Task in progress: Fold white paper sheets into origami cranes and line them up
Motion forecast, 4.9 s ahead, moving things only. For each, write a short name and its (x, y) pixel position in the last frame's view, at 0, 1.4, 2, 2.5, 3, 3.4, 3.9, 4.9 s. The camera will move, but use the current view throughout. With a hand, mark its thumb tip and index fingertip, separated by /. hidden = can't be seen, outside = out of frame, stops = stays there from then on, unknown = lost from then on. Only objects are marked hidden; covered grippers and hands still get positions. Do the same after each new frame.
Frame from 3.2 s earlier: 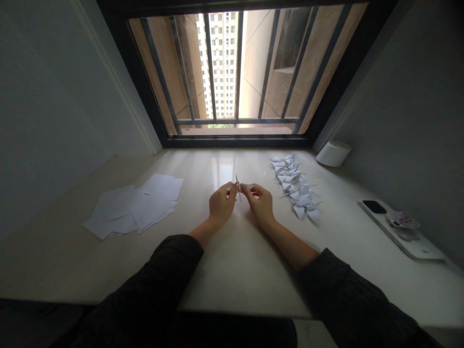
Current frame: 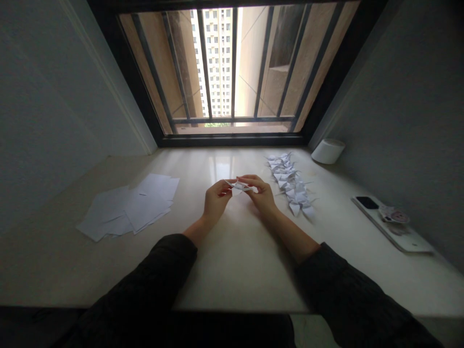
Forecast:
right hand: (241, 186)/(238, 179) (246, 189)/(244, 193) (241, 186)/(240, 198) (233, 190)/(233, 198) (233, 192)/(233, 198) (230, 197)/(238, 203) (228, 199)/(233, 203) (243, 190)/(243, 185)

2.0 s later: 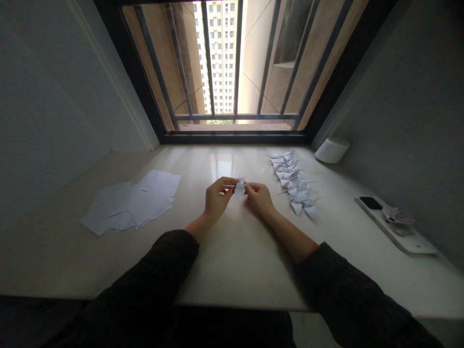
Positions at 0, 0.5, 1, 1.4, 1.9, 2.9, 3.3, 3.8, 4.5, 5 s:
white origami crane: (240, 188) (235, 184) (235, 184) (236, 186) (235, 185) (233, 185) (235, 187) (235, 187) (288, 176) (288, 182)
left hand: (237, 187)/(237, 183) (231, 184)/(232, 178) (231, 185)/(234, 179) (230, 187)/(235, 180) (229, 185)/(232, 178) (229, 183)/(232, 177) (232, 184)/(233, 178) (232, 186)/(233, 179) (241, 195)/(240, 191) (241, 196)/(240, 194)
right hand: (243, 184)/(241, 195) (235, 187)/(234, 195) (235, 190)/(234, 195) (231, 194)/(239, 200) (229, 197)/(235, 201) (244, 188)/(245, 183) (245, 184)/(245, 181) (246, 184)/(246, 181) (296, 171)/(297, 169) (292, 178)/(293, 176)

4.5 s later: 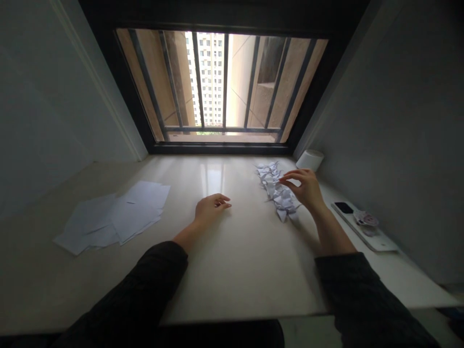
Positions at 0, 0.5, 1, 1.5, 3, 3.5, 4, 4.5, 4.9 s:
white square paper sheet: (133, 217) (133, 217) (133, 217) (133, 217) (133, 217) (133, 217) (136, 216) (141, 216) (166, 179)
left hand: (231, 205)/(230, 201) (231, 206)/(230, 204) (231, 206)/(230, 205) (230, 207)/(231, 203) (225, 202)/(223, 201) (165, 207)/(151, 199) unknown
right hand: (280, 181)/(281, 179) (277, 187)/(278, 186) (277, 186)/(278, 186) (279, 186)/(279, 183) (237, 203)/(233, 200) (235, 208)/(233, 208) (234, 208)/(233, 207) (234, 208)/(232, 208) (229, 207)/(228, 200)

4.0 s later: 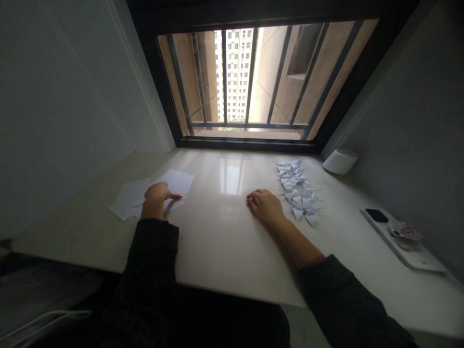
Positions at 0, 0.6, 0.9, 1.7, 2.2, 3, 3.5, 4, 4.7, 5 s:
white square paper sheet: (165, 197) (169, 197) (191, 167) (243, 184) (244, 190) (245, 190) (244, 191) (242, 196) (241, 192) (245, 187)
right hand: (249, 200)/(248, 199) (249, 200)/(247, 200) (244, 198)/(244, 191) (252, 185)/(253, 185) (251, 188)/(251, 182) (252, 187)/(251, 183) (252, 187)/(251, 184) (249, 189)/(248, 186) (250, 187)/(254, 178) (244, 189)/(243, 191)

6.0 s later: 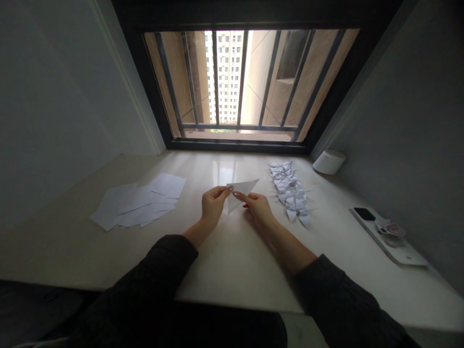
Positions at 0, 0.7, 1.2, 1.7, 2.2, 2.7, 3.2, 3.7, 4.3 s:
white square paper sheet: (239, 191) (236, 190) (239, 186) (235, 185) (235, 189) (241, 181) (236, 184) (236, 184) (240, 181)
left hand: (233, 188)/(233, 190) (229, 185)/(230, 190) (241, 195)/(239, 199) (236, 194)/(235, 196) (235, 195)/(232, 198) (236, 192)/(231, 186) (231, 189)/(232, 194) (219, 181)/(220, 183) (223, 182)/(226, 186)
right hand: (236, 194)/(236, 197) (239, 194)/(242, 202) (244, 191)/(248, 201) (276, 174)/(275, 179) (248, 190)/(249, 183) (247, 189)/(245, 197) (239, 195)/(241, 204) (240, 194)/(242, 204) (251, 187)/(250, 196)

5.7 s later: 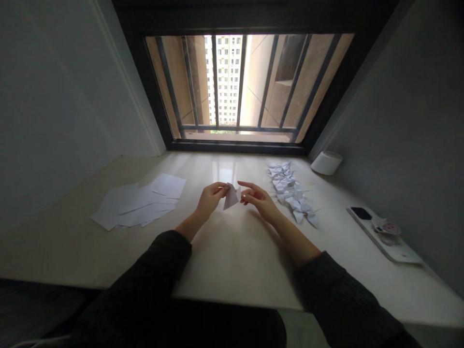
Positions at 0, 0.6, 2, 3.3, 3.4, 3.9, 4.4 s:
white square paper sheet: (232, 196) (235, 182) (236, 182) (236, 179) (235, 178) (235, 179) (232, 183)
left hand: (232, 186)/(232, 189) (218, 179)/(217, 183) (219, 180)/(219, 183) (225, 182)/(217, 186) (224, 182)/(216, 183) (223, 182)/(220, 179) (226, 183)/(223, 176)
right hand: (244, 196)/(239, 184) (255, 184)/(255, 187) (255, 184)/(254, 185) (253, 183)/(257, 186) (252, 184)/(257, 188) (251, 185)/(257, 191) (249, 187)/(254, 193)

